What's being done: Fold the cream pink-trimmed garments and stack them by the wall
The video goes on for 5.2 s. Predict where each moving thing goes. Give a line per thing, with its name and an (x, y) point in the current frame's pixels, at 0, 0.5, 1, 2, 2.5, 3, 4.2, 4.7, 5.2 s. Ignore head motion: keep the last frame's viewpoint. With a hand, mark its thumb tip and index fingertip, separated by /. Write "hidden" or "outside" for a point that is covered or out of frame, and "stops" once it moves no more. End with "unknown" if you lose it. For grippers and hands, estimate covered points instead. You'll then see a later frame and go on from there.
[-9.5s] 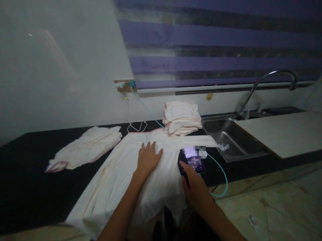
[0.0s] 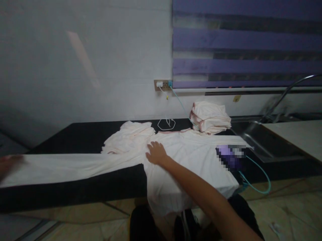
cream pink-trimmed long-sleeved shirt: (184, 167) (185, 169) (186, 172) (181, 166) (184, 167) (184, 168) (179, 162) stops
right hand: (147, 152)/(148, 145) (141, 153)/(147, 135) (182, 107)/(171, 114) unknown

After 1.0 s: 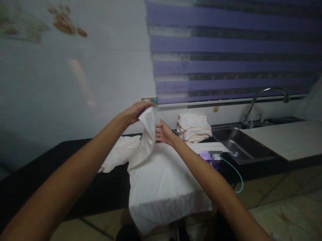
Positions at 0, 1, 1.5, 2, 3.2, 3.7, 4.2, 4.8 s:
cream pink-trimmed long-sleeved shirt: (164, 177) (167, 175) (169, 176) (168, 177) (165, 172) stops
left hand: (154, 105)/(155, 107) (144, 150)/(143, 153) (154, 155)/(154, 151) (159, 158)/(155, 153) (192, 151)/(191, 146) stops

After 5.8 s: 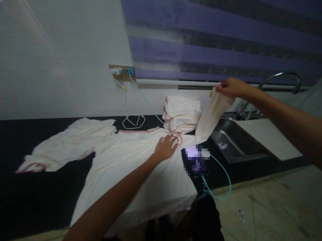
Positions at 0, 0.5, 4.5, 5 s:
cream pink-trimmed long-sleeved shirt: (137, 169) (134, 177) hidden hidden
left hand: (177, 145)/(177, 139) (179, 136)/(178, 131) unknown
right hand: (215, 89)/(222, 94) (147, 71)/(149, 83) unknown

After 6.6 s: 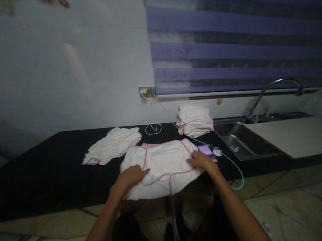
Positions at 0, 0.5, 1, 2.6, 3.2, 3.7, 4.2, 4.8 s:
cream pink-trimmed long-sleeved shirt: (161, 169) (161, 169) (160, 169) (171, 157) stops
left hand: (149, 170)/(140, 176) (161, 152)/(161, 150) (131, 166)/(123, 170) (190, 159)/(190, 159) (171, 148)/(170, 140) (172, 143)/(170, 138) (180, 147)/(180, 140) (165, 160)/(167, 155)
right hand: (188, 161)/(192, 158) (170, 142)/(168, 146) (169, 165)/(163, 163) (174, 137)/(174, 143) (166, 180)/(165, 168) (188, 177)/(187, 176) (174, 180)/(177, 164) (160, 199)/(164, 169)

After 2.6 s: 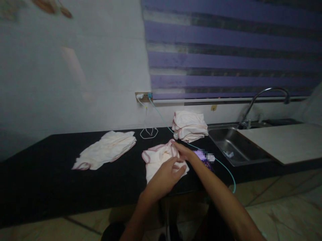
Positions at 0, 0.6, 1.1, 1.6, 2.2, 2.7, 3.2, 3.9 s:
cream pink-trimmed long-sleeved shirt: (164, 162) (166, 165) (165, 165) (165, 166) (164, 164) (160, 175) (159, 176) (159, 184)
left hand: (182, 164)/(182, 164) (165, 153)/(164, 145) (166, 148)/(165, 142) (175, 152)/(175, 145) (158, 165)/(161, 160) (157, 209)/(159, 179) (148, 195)/(159, 183) (156, 203)/(162, 189)
right hand: (168, 141)/(168, 148) (158, 185)/(158, 174) (181, 183)/(180, 182) (166, 186)/(170, 169) (152, 206)/(157, 174) (171, 211)/(163, 189) (171, 209)/(163, 192) (165, 199)/(163, 187)

